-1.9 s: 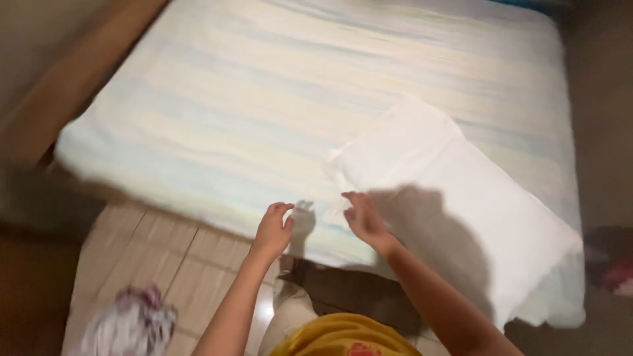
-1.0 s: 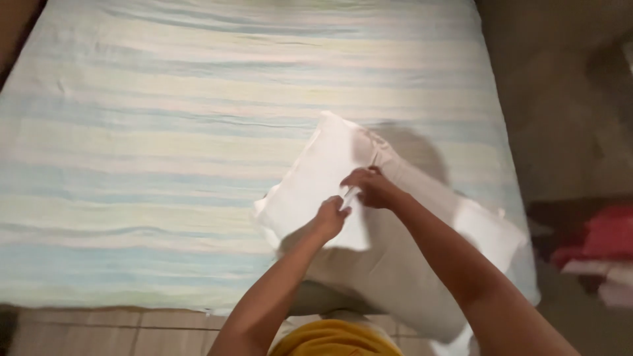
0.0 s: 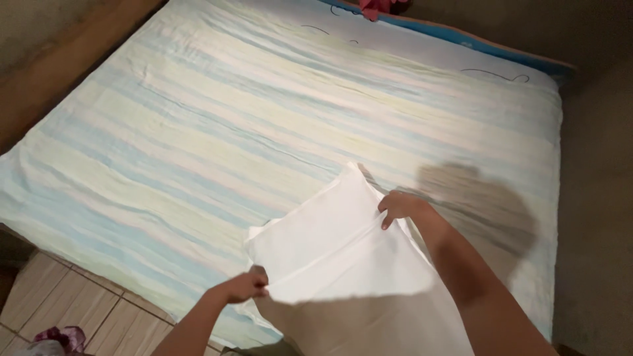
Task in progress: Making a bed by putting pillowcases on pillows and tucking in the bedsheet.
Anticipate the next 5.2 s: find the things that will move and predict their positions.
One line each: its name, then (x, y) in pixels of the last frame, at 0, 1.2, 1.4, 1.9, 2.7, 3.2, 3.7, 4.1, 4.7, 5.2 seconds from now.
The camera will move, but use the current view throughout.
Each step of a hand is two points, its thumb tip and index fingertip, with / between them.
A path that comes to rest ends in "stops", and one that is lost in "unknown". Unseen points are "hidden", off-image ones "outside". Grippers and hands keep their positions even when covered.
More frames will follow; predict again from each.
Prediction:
white pillow with gold logo: (376, 297) (362, 281) (356, 286) (348, 273) (222, 133) (231, 166) (245, 176) (252, 169) (258, 179) (267, 181)
left hand: (267, 294)/(265, 292) (327, 279)/(333, 249) (314, 265)/(306, 235) (290, 228)/(262, 217) (160, 132)/(177, 136) (213, 165)/(207, 144) (174, 157)/(150, 151) (211, 145)/(200, 131) (224, 172)/(227, 164) (204, 171)/(155, 174)
right hand: (385, 229)/(379, 211) (343, 224)/(344, 205) (362, 208)/(372, 198) (379, 214)/(387, 204) (225, 183)/(218, 178) (248, 166)/(248, 157) (329, 167)/(349, 163) (305, 149)/(318, 138) (324, 198)/(338, 184) (356, 220)/(384, 216)

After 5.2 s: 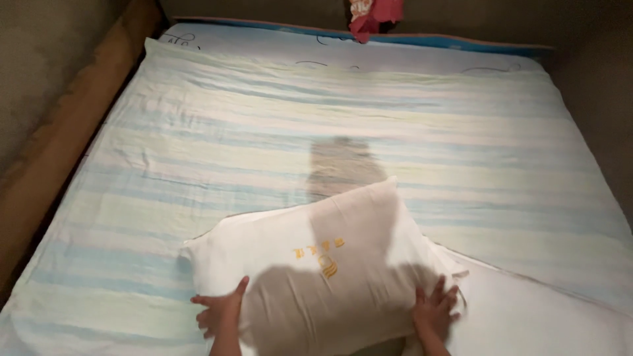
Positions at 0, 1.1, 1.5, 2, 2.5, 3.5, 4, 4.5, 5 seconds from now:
white pillow with gold logo: (324, 275) (608, 331) (558, 307) (580, 311) (615, 301) (539, 290) (445, 270) (384, 247) (371, 124)
left hand: (247, 280)/(188, 299) (397, 239)/(369, 235) (402, 250)/(365, 248) (401, 247)/(370, 236) (472, 273)/(466, 252) (361, 238)/(346, 263) (297, 232)/(299, 254) (264, 199)/(261, 229) (230, 116)/(233, 153)
right hand: (418, 287)/(445, 276) outside (553, 322)/(579, 324) (575, 304)/(604, 308) (491, 271)/(488, 249) unknown

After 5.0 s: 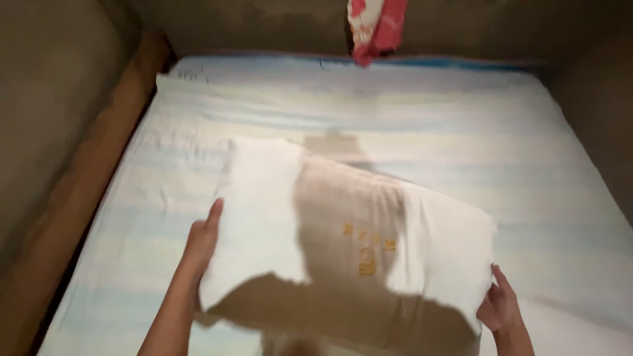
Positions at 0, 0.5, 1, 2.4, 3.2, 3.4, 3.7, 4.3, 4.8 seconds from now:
white pillow with gold logo: (348, 252) (298, 158) (290, 96) (271, 73) (261, 72) stops
plain white pillow: (574, 334) (574, 334) (574, 334) (574, 334) (574, 334) (574, 334) (483, 289) (483, 319) (473, 331)
left hand: (221, 203)/(227, 233) (174, 187)/(182, 212) (273, 152)/(243, 143) (298, 123)/(290, 107) (342, 219)/(342, 200) (371, 221)/(374, 201) (445, 291)/(443, 274) (432, 320)/(419, 289) (415, 300)/(407, 289)
right hand: (496, 267)/(470, 269) (397, 161)/(388, 163) (337, 168)/(343, 135) (322, 154)/(326, 131) (391, 246)/(398, 222) (426, 276)/(443, 257) (438, 302)/(456, 294) (421, 323)/(429, 309) (442, 333)/(440, 324)

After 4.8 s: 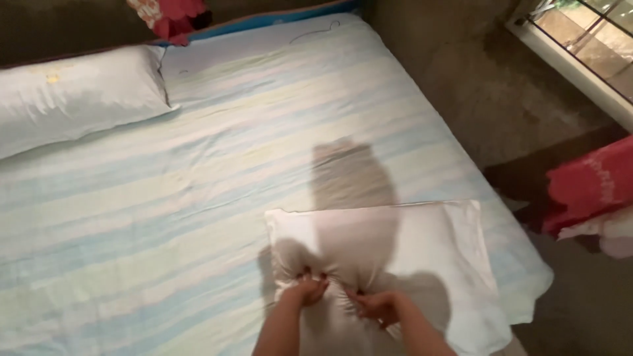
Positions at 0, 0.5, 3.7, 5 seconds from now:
plain white pillow: (381, 282) (376, 281) (329, 130) (255, 61)
left hand: (329, 274)/(324, 265) (339, 260)/(328, 240) (236, 167)/(246, 187) (247, 115)/(231, 83)
right hand: (359, 293)/(359, 285) (370, 257)/(367, 241) (381, 128)/(383, 125) (294, 114)/(299, 84)

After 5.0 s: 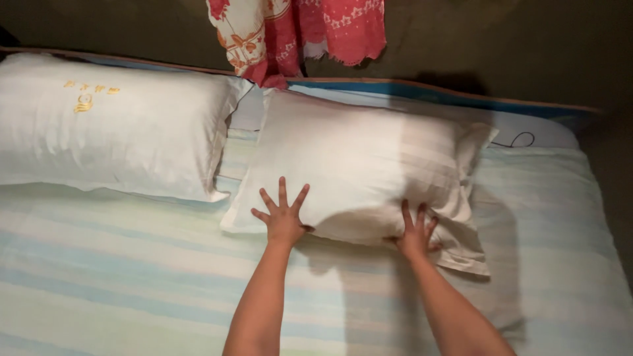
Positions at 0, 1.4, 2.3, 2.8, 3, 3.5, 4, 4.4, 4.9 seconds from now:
plain white pillow: (356, 173) (336, 209) (334, 187) (341, 190) (342, 192) (344, 198) (343, 195) (336, 192) (336, 192)
left hand: (314, 234)/(310, 184) (350, 355)/(336, 321) (355, 240)/(342, 217) (354, 256)/(347, 237) (354, 255)/(349, 235) (352, 257)/(347, 236) (350, 257)/(344, 236) (342, 250)/(334, 230) (404, 177)/(400, 157)
right hand: (383, 244)/(407, 201) outside/(464, 354) (477, 172)/(486, 175) (475, 168)/(492, 166) (481, 199)/(501, 194) (520, 250)/(544, 241) (392, 220)/(391, 200) (553, 291)/(582, 281) (466, 248)/(488, 232)

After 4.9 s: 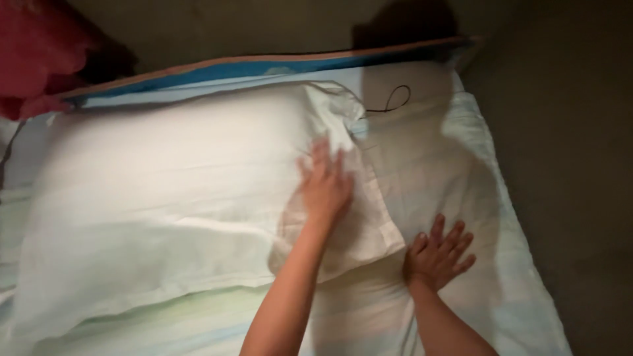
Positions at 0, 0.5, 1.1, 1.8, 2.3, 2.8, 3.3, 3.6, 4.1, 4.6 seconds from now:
plain white pillow: (203, 203) (182, 192) (205, 176) (279, 174) (307, 189) (309, 164) (296, 165) (282, 144) (201, 107) (200, 123)
left hand: (347, 173)/(339, 151) (318, 94)/(306, 94) (372, 203)/(354, 175) (267, 272)/(284, 261) (140, 265)/(138, 269) (172, 231)/(146, 221) (121, 296)/(84, 292) (119, 289)/(82, 287) (121, 288)/(85, 286) (108, 289)/(71, 288)
right hand: (422, 235)/(441, 215) (404, 210)/(420, 190) (421, 185)/(428, 166) (431, 221)/(430, 219) (447, 258)/(476, 253) (314, 207)/(318, 177) (236, 122)/(254, 97) (236, 99)/(247, 103) (180, 16)/(179, 16) (198, 113)/(198, 90)

